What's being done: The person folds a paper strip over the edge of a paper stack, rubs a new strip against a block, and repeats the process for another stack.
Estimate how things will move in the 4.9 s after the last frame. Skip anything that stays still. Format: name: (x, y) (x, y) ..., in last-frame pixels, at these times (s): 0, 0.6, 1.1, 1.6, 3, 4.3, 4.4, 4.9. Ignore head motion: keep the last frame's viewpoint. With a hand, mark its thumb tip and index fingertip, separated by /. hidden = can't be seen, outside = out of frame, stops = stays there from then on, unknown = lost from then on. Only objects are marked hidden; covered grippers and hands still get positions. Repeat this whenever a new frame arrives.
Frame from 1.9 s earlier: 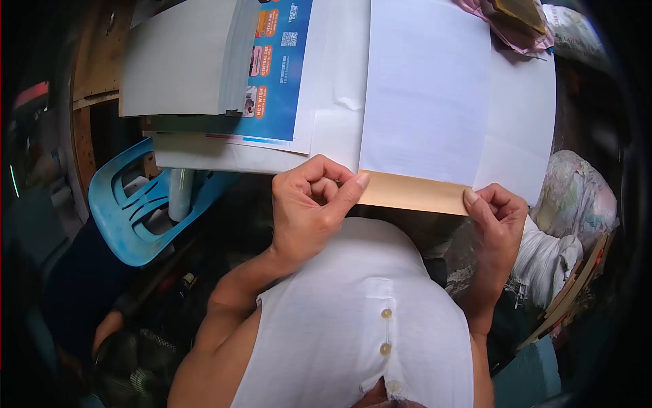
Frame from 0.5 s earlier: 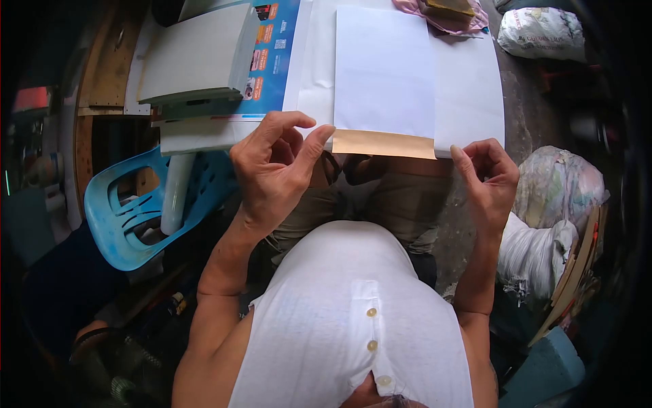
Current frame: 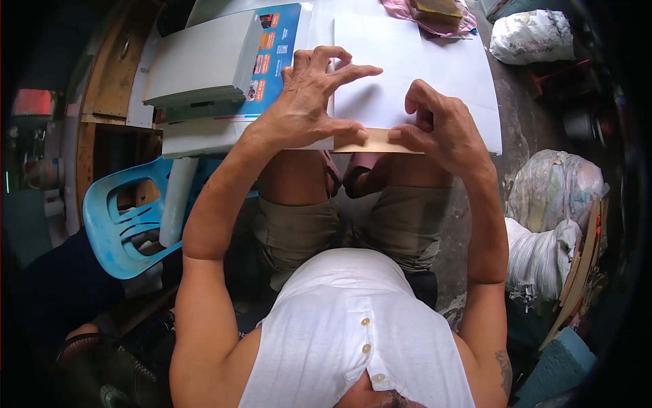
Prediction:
tan paper strip: (379, 141) (385, 142) (383, 140) (388, 143) outside (378, 158) stops
white paper pad with grey backing: (379, 71) (384, 62) (383, 67) (386, 72) (403, 10) (373, 82) stops
left hand: (366, 143)/(376, 76) (388, 146)/(407, 75) (335, 150)/(371, 81) (380, 64)/(376, 16) unknown
right hand: (393, 133)/(415, 111) (404, 133)/(423, 110) (428, 142)/(441, 118) (418, 181)/(421, 170) unknown

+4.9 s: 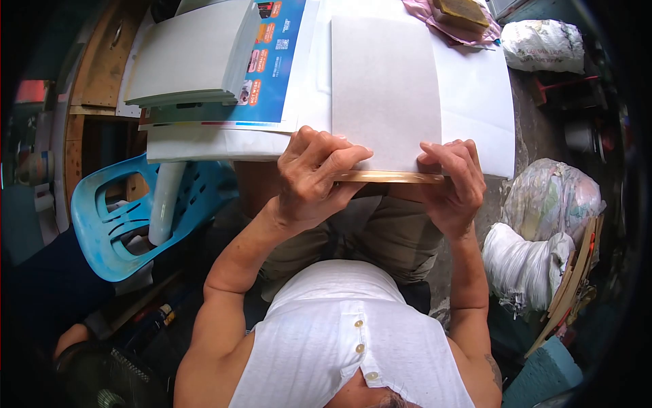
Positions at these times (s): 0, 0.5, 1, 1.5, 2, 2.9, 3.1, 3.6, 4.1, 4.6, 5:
tan paper strip: (388, 176) (387, 176) (389, 166) (388, 162) (388, 160) (388, 157) (387, 158) (386, 159) (387, 160) stops
left hand: (357, 171)/(365, 154) (355, 172)/(367, 148) (367, 165)/(371, 126) (341, 162)/(368, 120) (334, 153)/(344, 141) (340, 150)/(335, 142) (341, 151)/(336, 143) (339, 154)/(338, 145) (340, 153)/(338, 145) (341, 153)/(338, 146) (341, 151)/(338, 140)
right hand: (429, 175)/(426, 144) (426, 173)/(434, 136) (401, 166)/(434, 117) (431, 172)/(448, 111) (442, 168)/(446, 164) (442, 155)/(448, 158) (439, 157)/(449, 158) (441, 150)/(444, 140) (436, 161)/(439, 133) (426, 172)/(438, 133) (424, 170)/(436, 135)

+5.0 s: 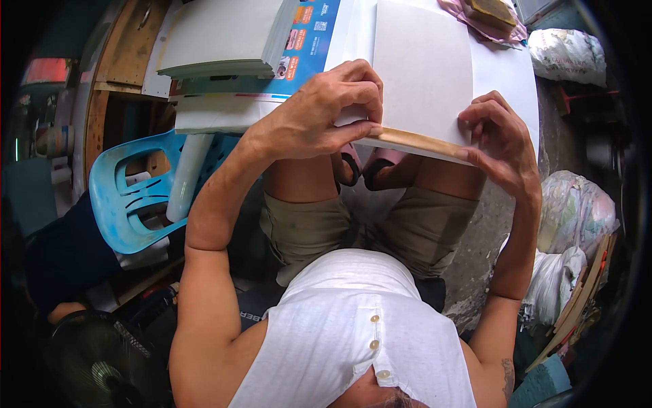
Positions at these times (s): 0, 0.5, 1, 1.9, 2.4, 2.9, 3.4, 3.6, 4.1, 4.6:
left hand: (374, 129)/(373, 118) (395, 118)/(401, 111) (412, 132)/(407, 124) (404, 107)/(416, 94) (420, 170)/(438, 158) (423, 167)/(440, 159) (381, 153)/(394, 145) (368, 147)/(374, 141) (383, 152)/(392, 146) (399, 172)/(408, 165)
right hand: (454, 155)/(466, 123) (460, 141)/(455, 132) (437, 144)/(446, 137) (451, 125)/(455, 105) (447, 150)/(460, 132) (457, 146)/(457, 118) (462, 136)/(458, 118) (463, 136)/(459, 118) (437, 171)/(433, 142) (481, 180)/(480, 160)

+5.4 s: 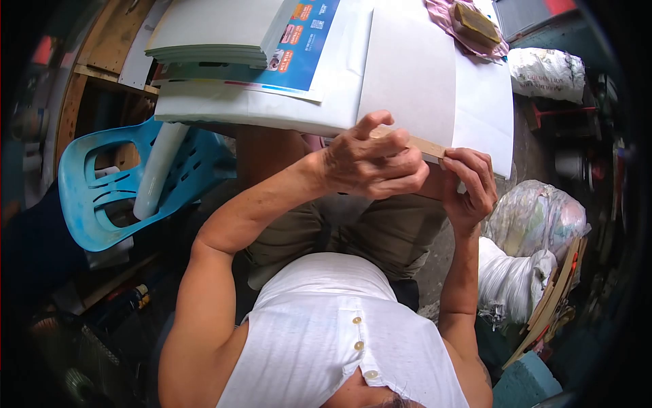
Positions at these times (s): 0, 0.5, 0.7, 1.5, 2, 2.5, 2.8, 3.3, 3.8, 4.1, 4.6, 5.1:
tan paper strip: (412, 142) (402, 142) (402, 142) (401, 142) (440, 109) (507, 51) outside outside (153, 8) (135, 29) (146, 26) (150, 20)
white paper pad with grey backing: (411, 76) (400, 75) (395, 77) (412, 78) (403, 66) (438, 119) (368, 56) (318, 40) hidden (200, 22) (206, 10) (210, 10)
left hand: (412, 168)/(414, 170) (367, 165)/(378, 150) (378, 159)/(383, 144) (363, 156)/(365, 142) (415, 148)/(416, 134) (484, 72)/(487, 38) unknown
right hand: (445, 163)/(449, 158) (425, 181)/(429, 147) (397, 166)/(400, 136) (442, 162)/(438, 150) (447, 131)/(445, 130) (435, 142)/(456, 103) (456, 114)/(458, 105) (481, 114)/(486, 100) unknown

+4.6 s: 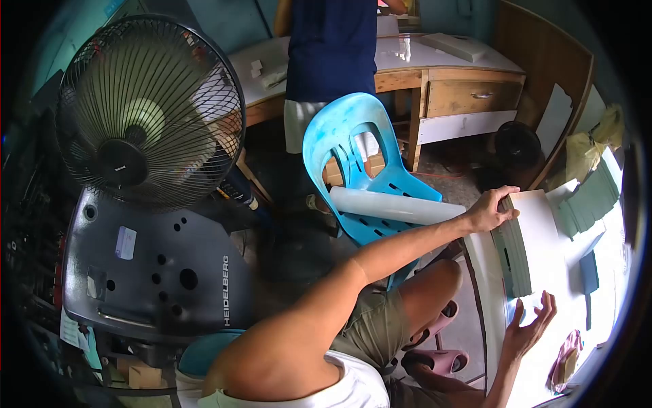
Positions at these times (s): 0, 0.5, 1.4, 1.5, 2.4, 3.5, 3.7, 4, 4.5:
left hand: (520, 215)/(518, 188) (519, 216)/(517, 191) (517, 216)/(518, 194) (517, 216)/(518, 194) (516, 215)/(517, 195) (513, 219)/(515, 193) (514, 226)/(519, 201) (509, 225)/(517, 194) (509, 224)/(516, 198)
right hand: (526, 302)/(547, 291) (523, 302)/(547, 292) (522, 302)/(535, 298) (518, 304)/(529, 302) (514, 307)/(531, 299) (514, 305)/(530, 297) (513, 305)/(531, 300) stops

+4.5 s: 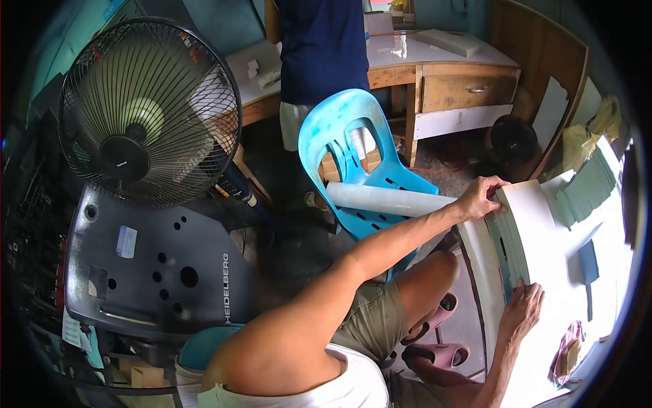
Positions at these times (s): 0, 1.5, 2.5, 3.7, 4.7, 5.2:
white paper pad: hidden hidden (600, 299) (603, 302) (533, 386) (533, 383)
left hand: (504, 213)/(510, 188) (559, 336)/(570, 325) (591, 278)/(608, 263) unknown
right hand: (523, 286)/(526, 291) (540, 344)/(555, 337) (527, 343)/(539, 340) (528, 345)/(534, 341) (536, 406)/(549, 395) (538, 396)/(553, 393)

